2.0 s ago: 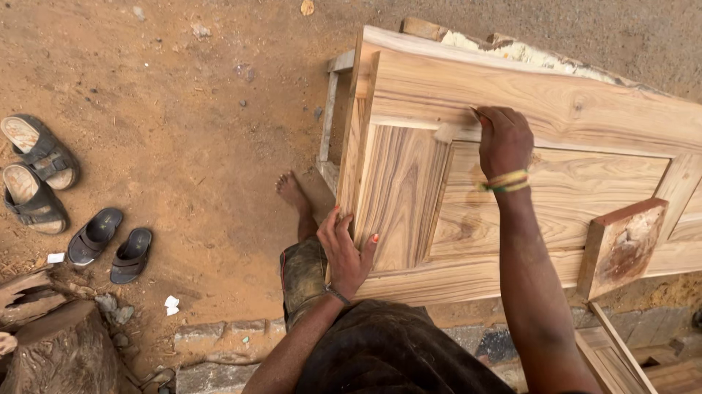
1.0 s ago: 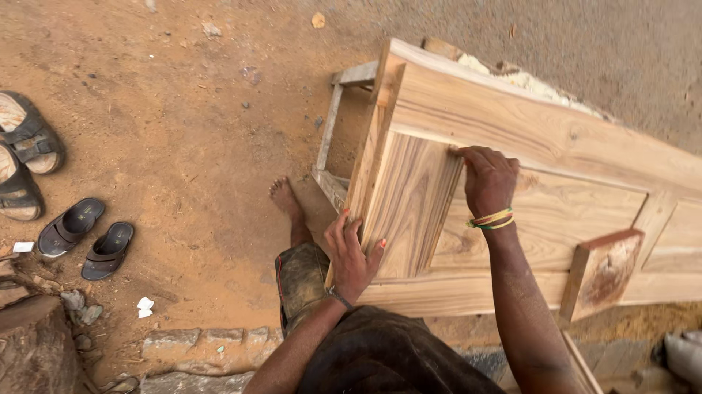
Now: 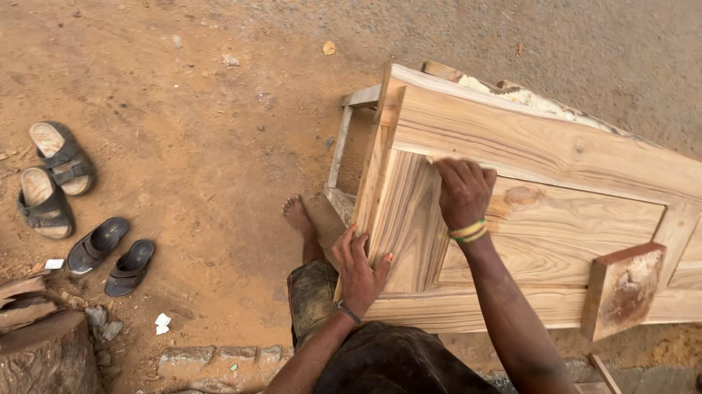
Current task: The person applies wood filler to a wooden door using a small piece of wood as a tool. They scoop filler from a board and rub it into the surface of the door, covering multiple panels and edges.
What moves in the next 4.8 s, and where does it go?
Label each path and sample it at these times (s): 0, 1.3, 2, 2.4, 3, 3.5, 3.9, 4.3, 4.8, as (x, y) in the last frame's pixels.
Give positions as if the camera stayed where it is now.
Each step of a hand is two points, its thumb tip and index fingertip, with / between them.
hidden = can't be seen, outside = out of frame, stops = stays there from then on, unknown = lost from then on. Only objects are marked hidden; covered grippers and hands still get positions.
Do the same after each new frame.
small flat filler scraper: (434, 162) (404, 184) (436, 163) (412, 157) (484, 163) (459, 143) (480, 130) (468, 133) (462, 113)
left hand: (390, 255)/(365, 235) (393, 261)/(369, 238) (394, 265)/(369, 240) (396, 265)/(371, 239) (396, 263)/(373, 238) (397, 262)/(374, 239) (399, 261)/(378, 239) (394, 258)/(374, 241) (402, 254)/(383, 240)
right hand: (445, 168)/(438, 160) (418, 193)/(408, 180) (443, 159)/(446, 154) (411, 161)/(413, 151) (498, 164)/(492, 154) (467, 158)/(459, 143) (484, 133)/(476, 129) (492, 149)/(471, 143) (482, 114)/(470, 118)

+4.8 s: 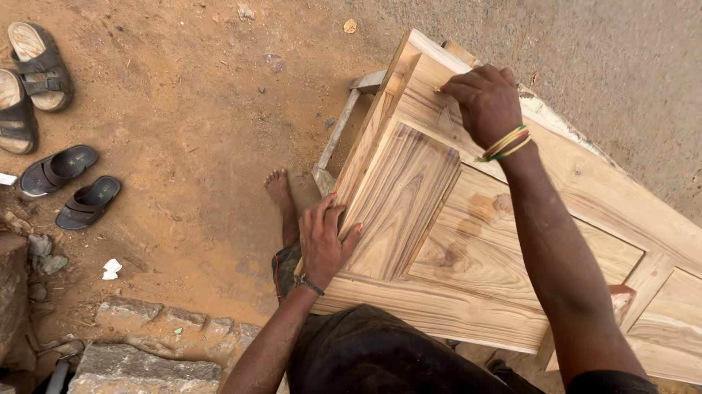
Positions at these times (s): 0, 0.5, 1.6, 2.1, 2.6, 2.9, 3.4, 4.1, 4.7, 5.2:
small flat filler scraper: (442, 90) (457, 108) (456, 131) (451, 155) (429, 76) (433, 111) (444, 153) (406, 183) (456, 103) (504, 155)
left hand: (359, 226)/(342, 209) (362, 224)/(344, 208) (363, 217)/(343, 201) (363, 220)/(343, 203) (369, 221)/(347, 207) (368, 219)/(347, 207) (367, 215)/(347, 205) stops
right hand: (461, 94)/(450, 97) (464, 109)/(454, 114) (465, 138)/(457, 121) (446, 170)/(441, 153) (441, 85)/(430, 84) (444, 110)/(429, 109) (457, 150)/(440, 153) (416, 178)/(401, 179) (468, 108)/(455, 112) (524, 151)/(508, 152)

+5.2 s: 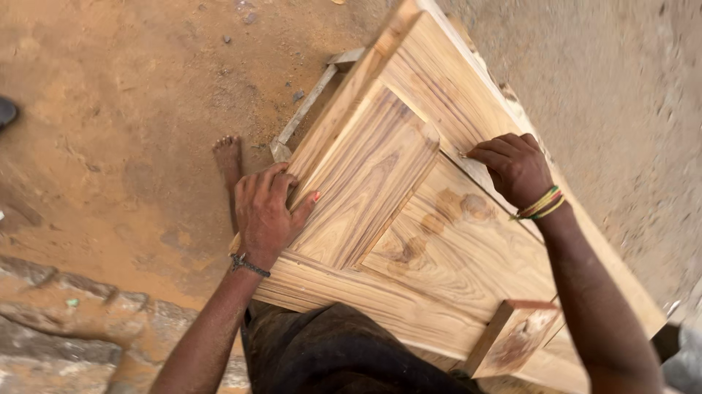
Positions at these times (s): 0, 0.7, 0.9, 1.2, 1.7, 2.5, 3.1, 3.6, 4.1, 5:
small flat filler scraper: (466, 156) (418, 132) (443, 148) (477, 154) (471, 246) (317, 292) (315, 280) (286, 268) (313, 258) (285, 240)
left hand: (316, 194)/(293, 184) (312, 193)/(288, 185) (313, 194)/(288, 184) (309, 190)/(285, 184) (298, 191)/(276, 176) (236, 189)/(248, 158) (46, 231)/(49, 218) (36, 128)/(28, 108) (19, 125)/(11, 106) (20, 132)/(15, 114)
right hand: (486, 156)/(471, 154) (431, 123)/(414, 127) (454, 150)/(441, 146) (492, 156)/(478, 153) (485, 256)/(477, 238) (314, 302)/(323, 286) (301, 286)/(310, 274) (289, 277)/(294, 267) (316, 253)/(322, 251) (287, 252)/(287, 235)

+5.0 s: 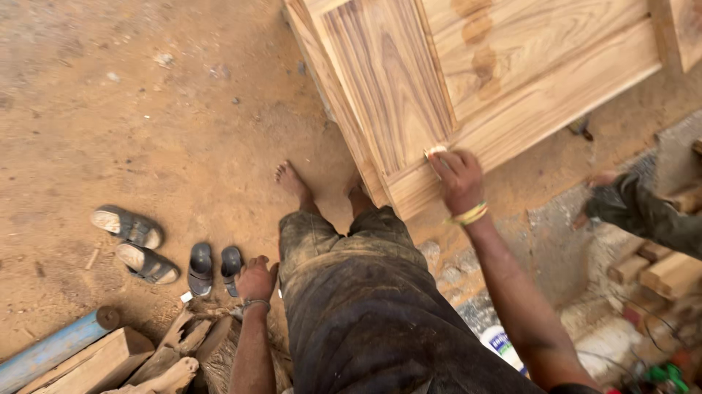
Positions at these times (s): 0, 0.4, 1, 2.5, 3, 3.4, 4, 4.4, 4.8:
small flat filler scraper: (435, 155) (434, 171) (410, 175) (383, 209) (451, 178) (471, 176) (421, 200) (412, 211) (431, 177)
left hand: (277, 266)/(266, 262) (275, 269)/(264, 265) (267, 276)/(254, 272) (261, 258)/(247, 254) (260, 260)/(245, 256) (258, 260)/(244, 255) (261, 256)/(249, 250) (257, 252)/(245, 247) (256, 257)/(242, 252)
right hand: (445, 159)/(433, 151) (442, 183)/(427, 171) (420, 177)/(410, 169) (384, 217)/(380, 210) (461, 184)/(454, 167) (470, 174)/(467, 168) (425, 205)/(420, 197) (418, 217)/(411, 207) (438, 177)/(427, 176)

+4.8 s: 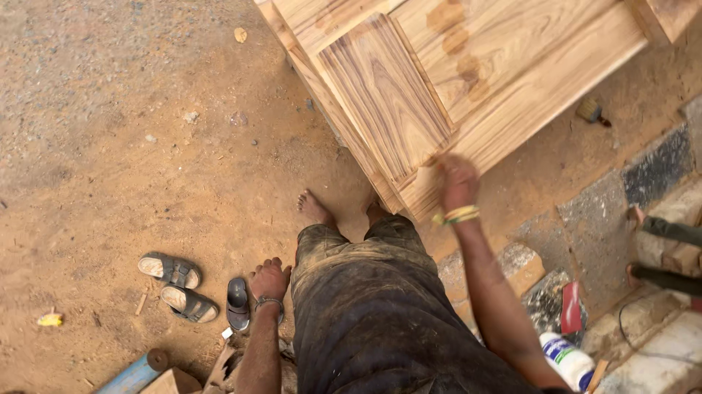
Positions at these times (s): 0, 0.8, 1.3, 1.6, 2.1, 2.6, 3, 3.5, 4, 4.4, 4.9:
small flat filler scraper: (438, 161) (443, 172) (450, 180) (428, 198) (426, 191) (444, 163) (444, 177) (455, 165) (449, 178) (428, 193) (539, 117)
left hand: (291, 268)/(278, 265) (290, 269)/(277, 267) (286, 269)/(274, 266) (278, 269)/(273, 266) (283, 267)/(273, 265) (286, 265)/(273, 261) (277, 266)/(275, 264) (275, 266)/(274, 261) (286, 261)/(274, 258) (279, 253)/(265, 252) (274, 209)/(260, 211)
right hand: (444, 159)/(434, 160) (445, 176)/(443, 170) (453, 183)/(451, 174) (437, 204)/(430, 194) (430, 194)/(426, 199) (451, 158)/(441, 159) (447, 179)/(444, 170) (455, 168)/(453, 162) (446, 178)/(441, 175) (431, 198)/(423, 193) (547, 117)/(542, 112)

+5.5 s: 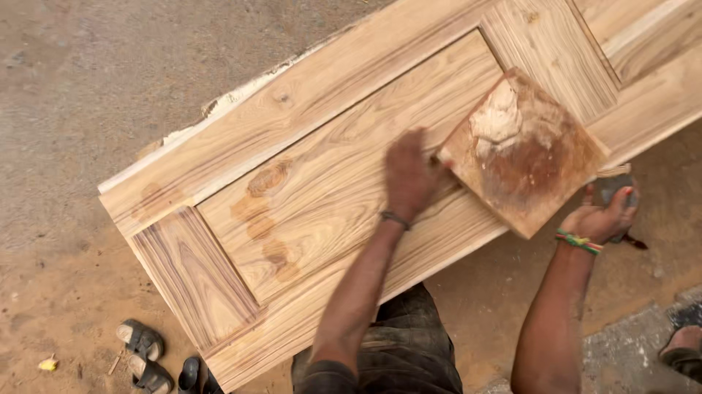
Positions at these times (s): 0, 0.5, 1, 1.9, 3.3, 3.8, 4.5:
small flat filler scraper: (614, 184) (528, 176) (312, 202) (234, 296) (299, 98) (286, 110) (270, 88)
square wooden board with filler: (522, 152) (457, 167) (272, 252) (263, 254) (259, 275) stops
left hand: (455, 161)/(420, 126) (419, 200)/(382, 169) (251, 312)/(213, 303) (260, 322)/(206, 311) (352, 210)/(342, 199) (331, 202)/(311, 199) (335, 199)/(316, 191)
right hand: (628, 191)/(630, 182) (534, 174)/(534, 165) (315, 201)/(314, 194) (248, 299)/(225, 298) (310, 100)/(304, 92) (296, 110)/(285, 108) (280, 91)/(270, 87)

